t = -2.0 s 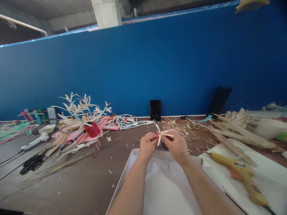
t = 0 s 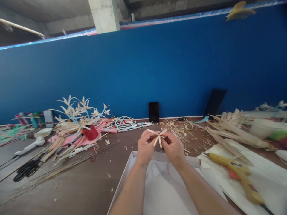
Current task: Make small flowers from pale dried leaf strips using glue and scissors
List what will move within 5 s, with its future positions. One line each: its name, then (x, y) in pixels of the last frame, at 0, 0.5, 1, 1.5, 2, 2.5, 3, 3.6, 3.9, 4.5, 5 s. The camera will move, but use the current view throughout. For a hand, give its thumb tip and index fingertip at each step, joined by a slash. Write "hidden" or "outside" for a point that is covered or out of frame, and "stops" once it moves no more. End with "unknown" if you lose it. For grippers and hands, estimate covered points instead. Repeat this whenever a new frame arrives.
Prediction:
pale dried leaf flower: (159, 136) (159, 135) (159, 135) (157, 134) (151, 131) (152, 130) (153, 132) (156, 132) (158, 134) (161, 136) (161, 135)
small pale leaf strip piece: hidden hidden (167, 168) (167, 168) (167, 168) (167, 168) (172, 168) (164, 129) (165, 131) stops
left hand: (159, 137)/(160, 134) (159, 136)/(159, 134) (159, 137)/(159, 134) (156, 135)/(157, 134) (151, 133)/(151, 131) (152, 133)/(152, 132) (152, 134)/(153, 132) (157, 135)/(157, 133) (158, 136)/(158, 134) (160, 137)/(161, 135) (159, 137)/(161, 135)
right hand: (161, 138)/(158, 134) (159, 137)/(158, 135) (160, 139)/(157, 136) (157, 138)/(156, 135) (167, 144)/(166, 145) (168, 169)/(176, 173) (176, 169)/(176, 172) (162, 131)/(163, 132) (164, 133)/(163, 134) (166, 133)/(165, 134) (166, 134)/(165, 134)

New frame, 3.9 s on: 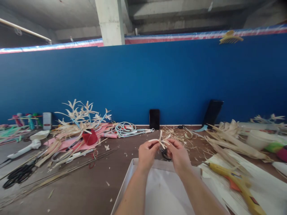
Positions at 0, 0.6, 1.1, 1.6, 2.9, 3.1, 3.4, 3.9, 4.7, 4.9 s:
right hand: (165, 141)/(165, 141) (168, 141)/(167, 142) (168, 141)/(167, 142) (168, 142)/(166, 143) (169, 142)/(170, 142) (170, 142)/(169, 142) (169, 142)/(169, 143) (167, 144)/(169, 145) (168, 142)/(167, 144) (166, 144)/(165, 146)

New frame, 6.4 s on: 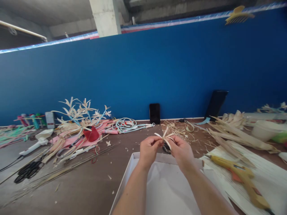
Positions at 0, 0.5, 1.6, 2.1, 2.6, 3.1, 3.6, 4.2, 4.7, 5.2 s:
right hand: (166, 138)/(165, 142) (166, 138)/(166, 141) (171, 137)/(171, 136) (170, 136)/(171, 136) (168, 137)/(169, 136) (167, 138)/(168, 138) (166, 138)/(166, 137) (168, 136)/(169, 136) stops

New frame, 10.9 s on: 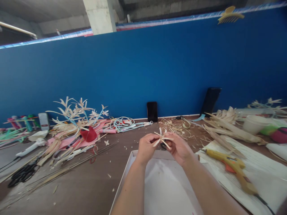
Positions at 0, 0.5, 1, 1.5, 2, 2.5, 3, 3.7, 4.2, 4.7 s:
yellow hot glue gun: (232, 163) (232, 163) (232, 163) (232, 163) (232, 163) (232, 163) (229, 164) (223, 157) (202, 146) (196, 149)
right hand: (166, 134)/(166, 134) (166, 134)/(167, 135) (166, 134)/(167, 135) (166, 134)/(166, 136) (172, 131)/(172, 131) (240, 177)/(236, 178) (229, 170)/(241, 179) (221, 171)/(215, 162) (197, 154)/(205, 168) (188, 157)/(192, 165)

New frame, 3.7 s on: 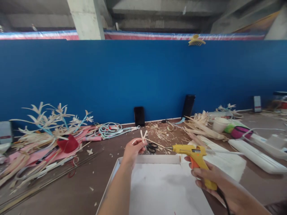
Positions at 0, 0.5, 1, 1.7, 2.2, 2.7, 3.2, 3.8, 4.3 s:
yellow hot glue gun: (195, 154) (178, 146) (174, 149) (173, 151) stops
right hand: (194, 166)/(190, 159) (174, 154)/(181, 165) (168, 157)/(171, 165) (167, 159)/(167, 161) (167, 158)/(168, 160) (168, 159)/(168, 160) (168, 159)/(168, 159) (167, 160)/(169, 162) (167, 160)/(169, 163)

